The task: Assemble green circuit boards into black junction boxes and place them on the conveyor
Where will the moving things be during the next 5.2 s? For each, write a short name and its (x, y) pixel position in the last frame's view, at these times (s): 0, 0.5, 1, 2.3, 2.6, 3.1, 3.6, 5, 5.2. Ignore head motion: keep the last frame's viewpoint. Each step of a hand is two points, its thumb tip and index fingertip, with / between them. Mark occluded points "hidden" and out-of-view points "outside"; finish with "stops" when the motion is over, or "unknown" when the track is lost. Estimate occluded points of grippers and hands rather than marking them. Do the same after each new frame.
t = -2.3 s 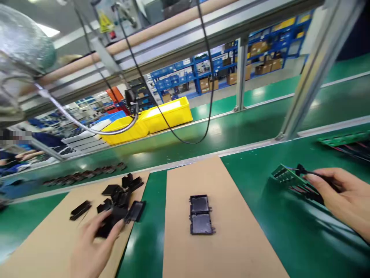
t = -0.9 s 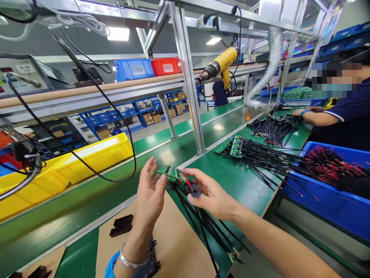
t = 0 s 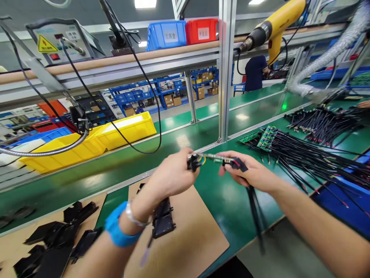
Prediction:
green circuit board with cables: (212, 157) (193, 200) (200, 215) (198, 207) (166, 199) (158, 203) (158, 208) (163, 211) (163, 212)
green circuit board with cables: (213, 158) (199, 213) (201, 222) (188, 212) stops
green circuit board with cables: (215, 159) (205, 227) (206, 231) (204, 227) stops
green circuit board with cables: (217, 161) (211, 240) (213, 244) (214, 239) stops
left hand: (200, 169)/(198, 156) (198, 229)/(195, 231) (192, 230)/(193, 226) (174, 229)/(185, 222) (163, 216)/(165, 200) (156, 205)/(150, 213) (154, 217)/(157, 202) (147, 224)/(154, 222) (149, 225)/(156, 219)
right hand: (224, 169)/(217, 165) (199, 204)/(196, 200) (201, 217)/(202, 217) (205, 206)/(201, 207) (170, 201)/(184, 200) (165, 195)/(168, 197) (167, 205)/(165, 207) stops

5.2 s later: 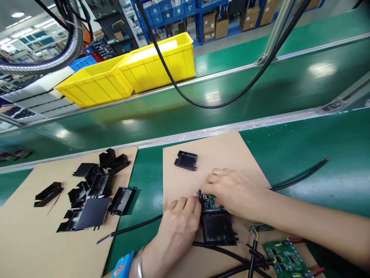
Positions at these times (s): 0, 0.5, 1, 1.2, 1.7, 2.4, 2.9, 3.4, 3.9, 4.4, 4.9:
green circuit board with cables: (210, 202) (209, 200) (213, 198) (213, 199) (213, 197) (221, 200) (218, 198) (217, 197) (215, 198) (170, 116) (170, 116)
green circuit board with cables: (261, 228) (261, 228) (261, 228) (261, 228) (261, 228) (261, 228) (261, 228) (261, 228) (261, 228) (261, 228) (228, 199)
black junction box: (212, 203) (211, 201) (215, 200) (215, 202) (215, 199) (219, 200) (218, 199) (216, 199) (215, 198) (170, 116) (170, 116)
black junction box: (186, 161) (186, 161) (186, 161) (186, 161) (186, 161) (186, 161) (186, 161) (186, 161) (186, 161) (188, 162) (220, 216)
left hand: (189, 210)/(197, 204) (192, 204)/(197, 206) (198, 218)/(217, 211) (201, 219)/(216, 213) (208, 217)/(223, 199) (205, 213)/(224, 195) (202, 214)/(223, 195) (210, 218)/(225, 198) (176, 204)/(180, 205) (183, 156)/(190, 143) (232, 215)/(226, 197)
right hand: (215, 196)/(210, 197) (204, 204)/(205, 192) (243, 196)/(241, 204) (238, 199)/(242, 208) (235, 197)/(238, 203) (240, 196)/(233, 197) (234, 193)/(237, 199) (233, 194)/(234, 201) (250, 181)/(246, 184) (255, 183)/(245, 174) (246, 200)/(247, 204)

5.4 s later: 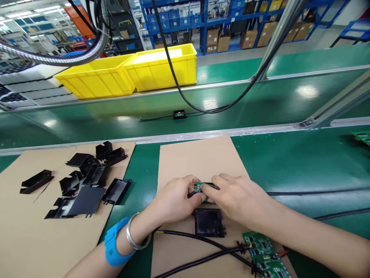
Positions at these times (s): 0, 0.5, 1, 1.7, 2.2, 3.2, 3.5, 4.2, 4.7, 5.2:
green circuit board with cables: (203, 192) (205, 190) (206, 190) (208, 190) (209, 191) (207, 186) (206, 187) (208, 184) (209, 183) (213, 180)
black junction box: (203, 198) (207, 192) (207, 191) (209, 190) (210, 192) (207, 186) (206, 187) (208, 184) (209, 183) (213, 181)
left hand: (201, 197)/(201, 188) (196, 202)/(202, 182) (190, 194)/(187, 199) (187, 195)/(193, 193) (186, 189)/(195, 193) (202, 205)/(212, 198) (203, 205)/(211, 198) (199, 206)/(211, 200) (198, 206)/(210, 198) (203, 202)/(210, 204)
right hand: (217, 195)/(208, 195) (212, 187)/(210, 190) (211, 187)/(209, 191) (208, 185)/(207, 189) (197, 185)/(196, 182) (217, 202)/(210, 181) (230, 190)/(229, 195) (222, 185)/(228, 196) (227, 188)/(224, 195) (223, 188)/(222, 193)

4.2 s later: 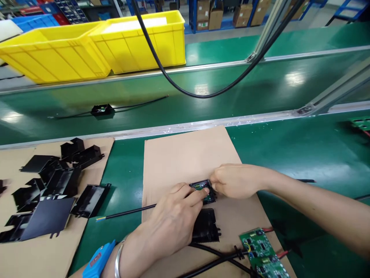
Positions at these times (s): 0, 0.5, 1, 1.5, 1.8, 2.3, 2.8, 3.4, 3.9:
green circuit board with cables: (202, 191) (202, 191) (204, 189) (202, 192) (203, 191) (196, 159) (137, 116) stops
green circuit board with cables: (256, 244) (256, 244) (256, 244) (256, 244) (256, 244) (256, 244) (256, 244) (234, 224) (230, 238)
green circuit board with cables: (270, 269) (270, 269) (270, 269) (270, 269) (270, 269) (270, 269) (270, 269) (250, 252) (238, 267)
black junction box: (202, 192) (203, 192) (205, 191) (202, 194) (204, 192) (196, 159) (137, 116) stops
left hand: (192, 212)/(205, 203) (191, 212)/(204, 200) (196, 208)/(204, 209) (194, 221)/(211, 191) (195, 220)/(209, 188) (151, 165)/(153, 168) (174, 161)/(174, 153) (242, 255)/(238, 227) (221, 250)/(227, 243)
right hand: (217, 187)/(224, 198) (224, 190)/(220, 196) (218, 189)/(218, 195) (222, 187)/(217, 191) (220, 187)/(216, 191) (234, 145)/(229, 146) (246, 167)/(241, 166) (256, 229)/(260, 234) (247, 243)/(244, 248)

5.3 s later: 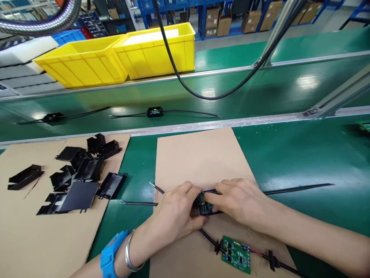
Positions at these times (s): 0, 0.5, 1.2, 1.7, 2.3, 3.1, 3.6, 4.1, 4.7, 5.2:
green circuit board with cables: (205, 203) (206, 205) (206, 205) (205, 204) (205, 205) (214, 200) (214, 199) (214, 196) (214, 195) (216, 200)
black junction box: (208, 203) (208, 205) (209, 206) (208, 204) (210, 206) (215, 201) (214, 199) (214, 197) (214, 195) (217, 200)
left hand: (200, 216)/(203, 195) (197, 216)/(200, 195) (203, 209)/(191, 216) (189, 205)/(194, 198) (188, 205)/(197, 201) (207, 215)/(216, 209) (203, 212)/(217, 210) (201, 215)/(212, 215) (216, 219)/(225, 200) (169, 206)/(173, 188)
right hand: (216, 201)/(215, 203) (211, 198)/(210, 202) (209, 196)/(208, 201) (209, 196)/(208, 200) (198, 203)/(199, 192) (223, 213)/(217, 197) (239, 196)/(232, 202) (240, 202)/(233, 205) (234, 199)/(232, 204) (252, 195)/(246, 195)

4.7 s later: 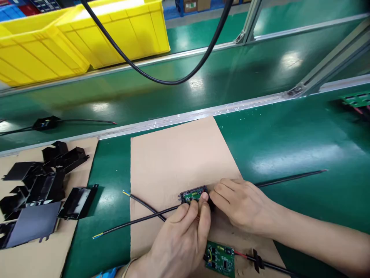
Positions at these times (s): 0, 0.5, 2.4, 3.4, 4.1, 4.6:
green circuit board with cables: (195, 198) (196, 205) (103, 112) stops
green circuit board with cables: (220, 259) (220, 259) (221, 252) (194, 207) stops
black junction box: (195, 199) (196, 205) (103, 112) stops
black junction box: (79, 203) (79, 203) (155, 201) (195, 212) (196, 209) (197, 210)
left hand: (198, 225)/(208, 202) (144, 220)/(147, 198) (133, 221)/(136, 227) (185, 227)/(186, 195) (189, 226)/(191, 197) (176, 214)/(181, 219)
right hand: (216, 200)/(217, 204) (236, 192)/(230, 192) (234, 241)/(236, 248) (209, 213)/(201, 213) (205, 201)/(199, 205) (201, 202)/(197, 207)

